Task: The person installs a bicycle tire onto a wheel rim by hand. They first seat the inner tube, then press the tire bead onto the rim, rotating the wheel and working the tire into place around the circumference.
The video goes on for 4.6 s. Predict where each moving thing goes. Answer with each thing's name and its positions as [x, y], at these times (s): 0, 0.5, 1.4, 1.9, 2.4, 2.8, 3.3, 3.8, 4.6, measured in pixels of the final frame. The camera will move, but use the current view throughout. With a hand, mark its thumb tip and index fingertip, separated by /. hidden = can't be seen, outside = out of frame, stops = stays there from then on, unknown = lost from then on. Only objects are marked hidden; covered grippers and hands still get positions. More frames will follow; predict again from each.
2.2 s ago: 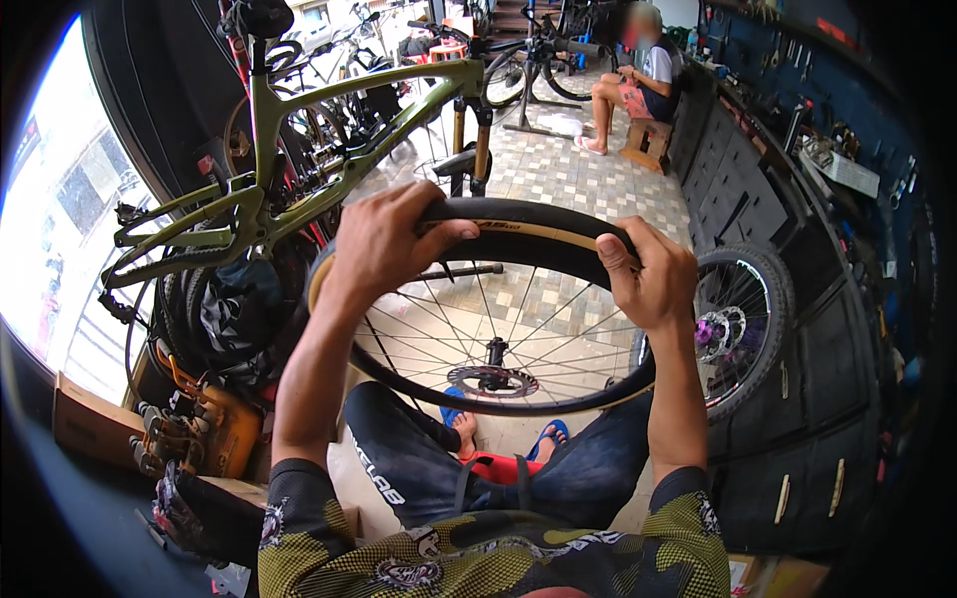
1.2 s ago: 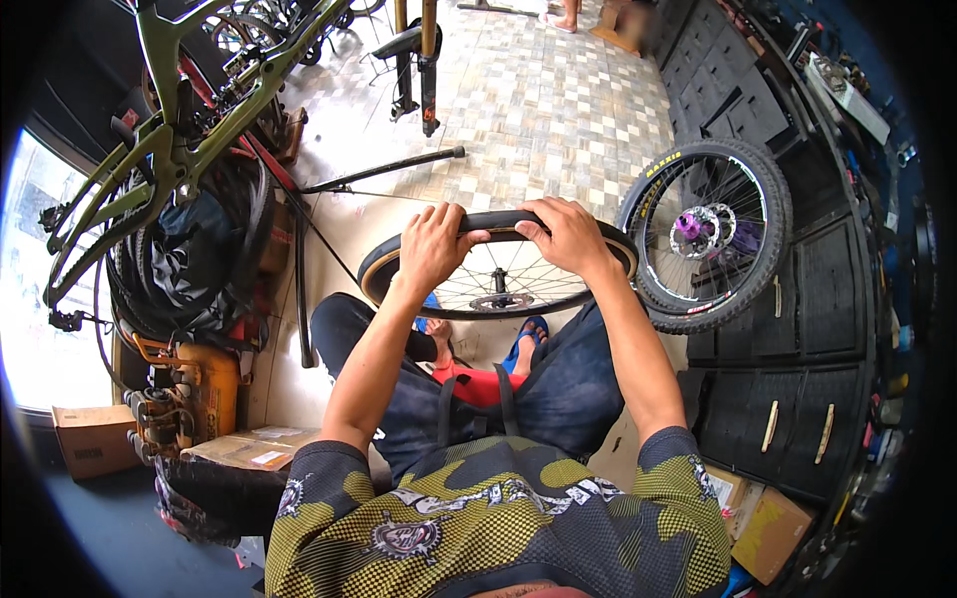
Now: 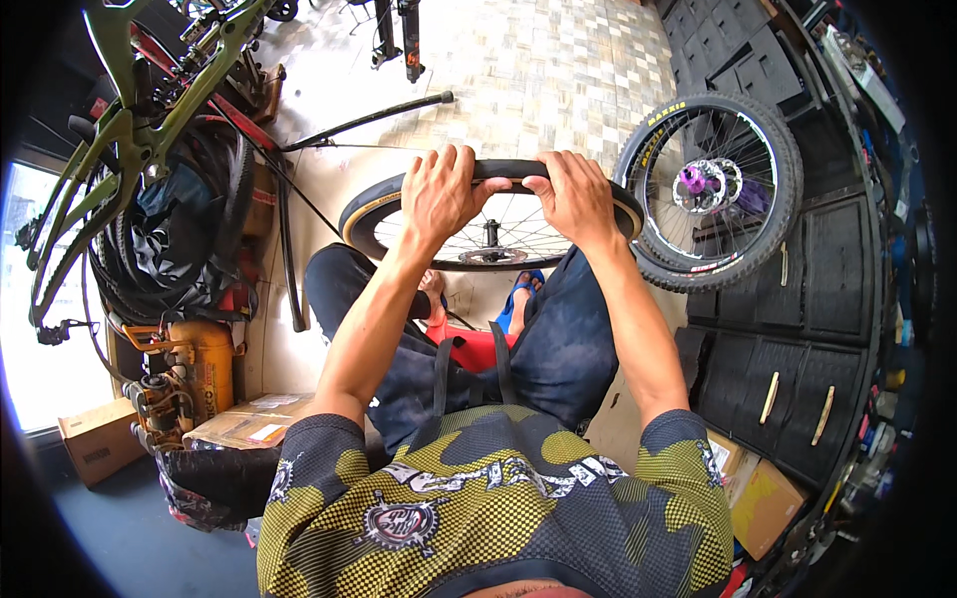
left hand: [508, 184]/[464, 167] [512, 174]/[465, 158] [476, 127]/[464, 142] [486, 111]/[473, 135] [483, 113]/[471, 130] [478, 123]/[458, 134] [491, 118]/[482, 119] [481, 108]/[474, 106] [450, 120]/[453, 106]
right hand: [524, 179]/[542, 160] [523, 167]/[543, 157] [498, 124]/[516, 134] [511, 112]/[519, 127] [511, 112]/[521, 134] [498, 126]/[517, 128] [506, 100]/[514, 112] [500, 93]/[507, 103] [470, 112]/[488, 122]

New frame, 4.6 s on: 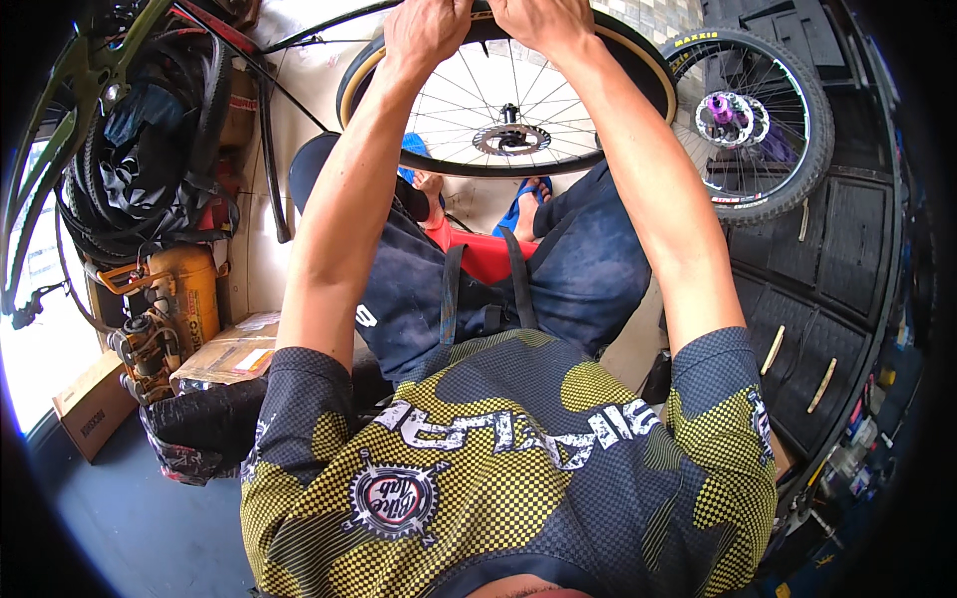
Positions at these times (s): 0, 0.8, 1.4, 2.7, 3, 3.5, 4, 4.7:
left hand: outside outside outside/[417, 5] outside outside outside outside outside
right hand: outside/[509, 1] outside outside/[596, 29] outside outside outside outside outside

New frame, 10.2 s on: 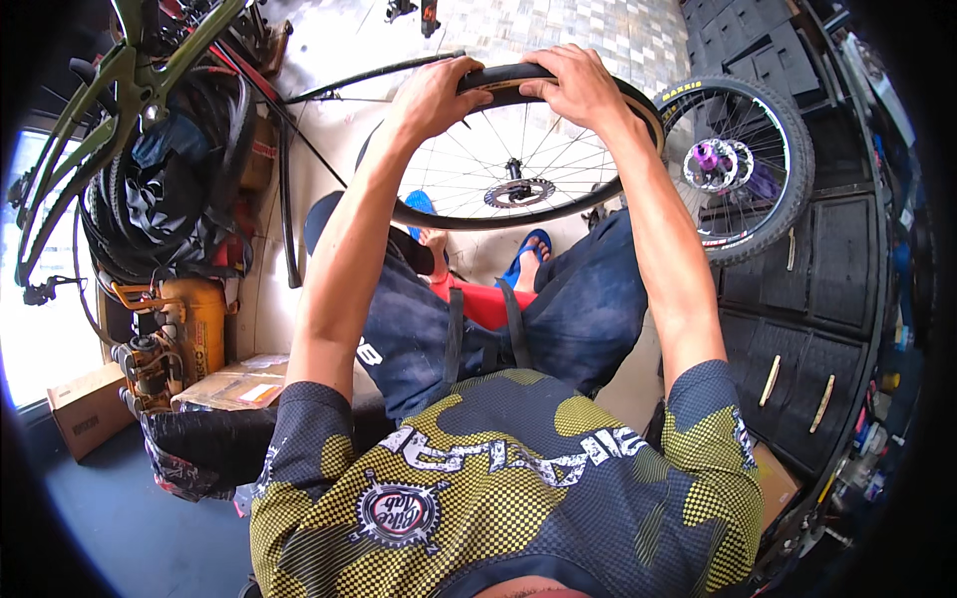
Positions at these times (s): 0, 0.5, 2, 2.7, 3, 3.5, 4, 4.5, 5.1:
bicycle wheel with black tan-wall tire: [513, 158] [491, 124] [501, 138] [504, 121] [501, 127] [508, 119] stops
left hand: [489, 95]/[476, 68] [466, 127]/[446, 111] [478, 138]/[473, 124] [515, 120]/[502, 90] [514, 99]/[504, 80] [529, 76]/[503, 62] stops
right hand: [522, 87]/[526, 60] [538, 81]/[545, 45] [481, 187]/[507, 170] [492, 143]/[516, 84] [495, 126]/[516, 80] [495, 169]/[530, 109] stops

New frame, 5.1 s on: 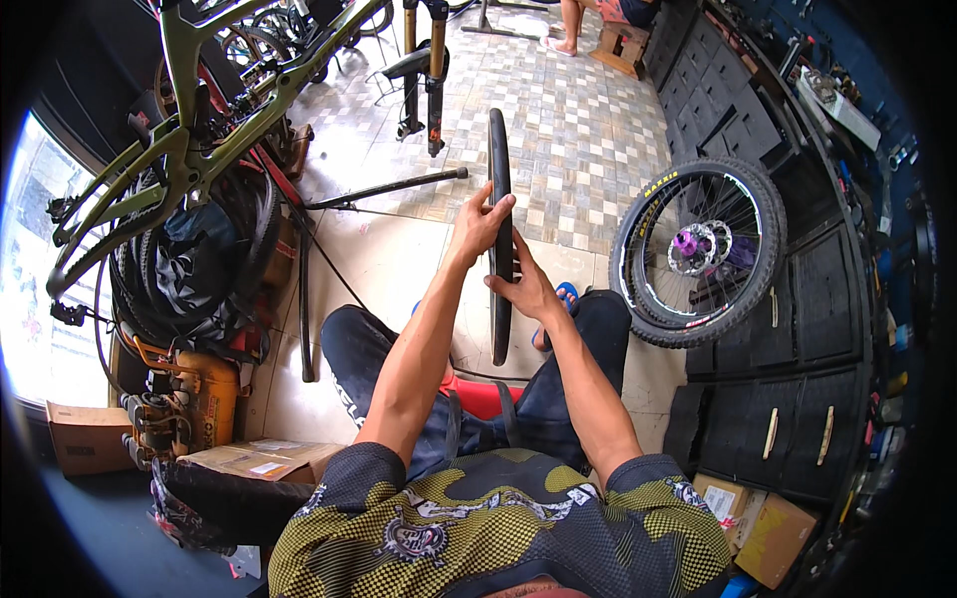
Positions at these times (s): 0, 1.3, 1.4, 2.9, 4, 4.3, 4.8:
bicycle wheel with black tan-wall tire: [501, 238] [509, 229] [511, 231] [506, 231] [517, 238] [514, 240] [537, 247]
left hand: [511, 198]/[494, 184] [521, 312]/[500, 266] [521, 320]/[499, 272] [520, 319]/[496, 273] [538, 339]/[519, 286] [544, 356]/[522, 297] [568, 360]/[552, 298]
right hand: [486, 281]/[515, 226] [487, 356]/[494, 309] [486, 364]/[492, 321] [490, 364]/[499, 321] [547, 192]/[534, 196] [535, 209]/[526, 207] [592, 211]/[570, 215]

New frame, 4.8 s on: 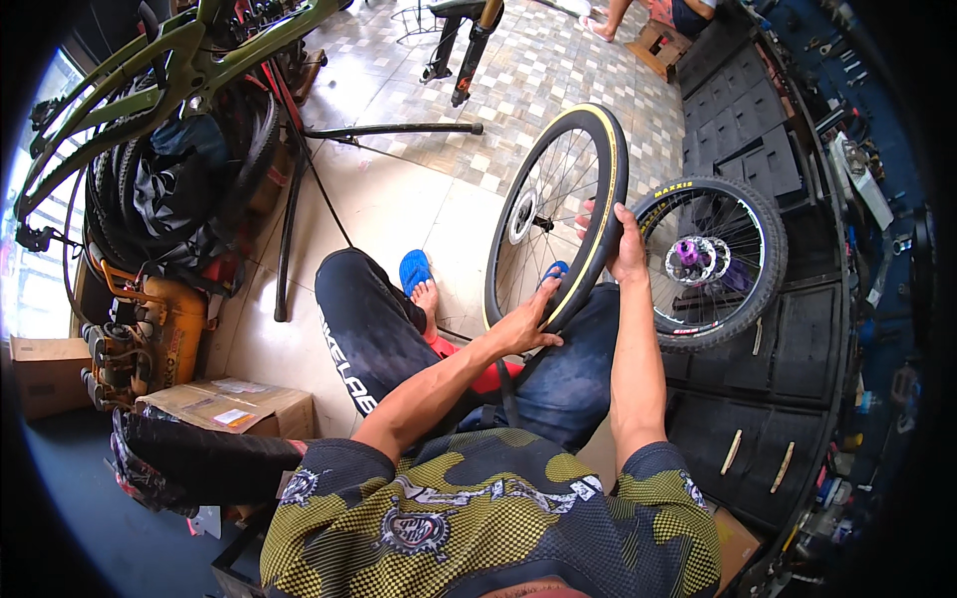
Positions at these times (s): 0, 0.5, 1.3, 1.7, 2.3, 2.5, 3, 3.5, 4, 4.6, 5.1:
bicycle wheel with black tan-wall tire: [555, 224] [551, 215] [539, 186] [543, 188] [545, 192] [545, 191] [535, 206] [520, 202] [519, 220] [510, 238] [506, 235]
left hand: [562, 343]/[557, 278] [543, 346]/[542, 284] [513, 298]/[504, 245] [517, 298]/[516, 239] [516, 304]/[516, 243] [516, 303]/[517, 243] [534, 232]/[505, 184] [465, 185]/[468, 156] [479, 175]/[468, 147] [466, 129]/[479, 148] [539, 166]/[516, 178]
right hand: [620, 203]/[594, 199] [588, 225]/[579, 208] [545, 169]/[544, 157] [554, 169]/[548, 160] [578, 171]/[553, 169] [576, 173]/[556, 168] [545, 201]/[538, 189] [560, 160]/[575, 137] [557, 176]/[565, 165] [558, 162]/[564, 181] [564, 166]/[563, 188]

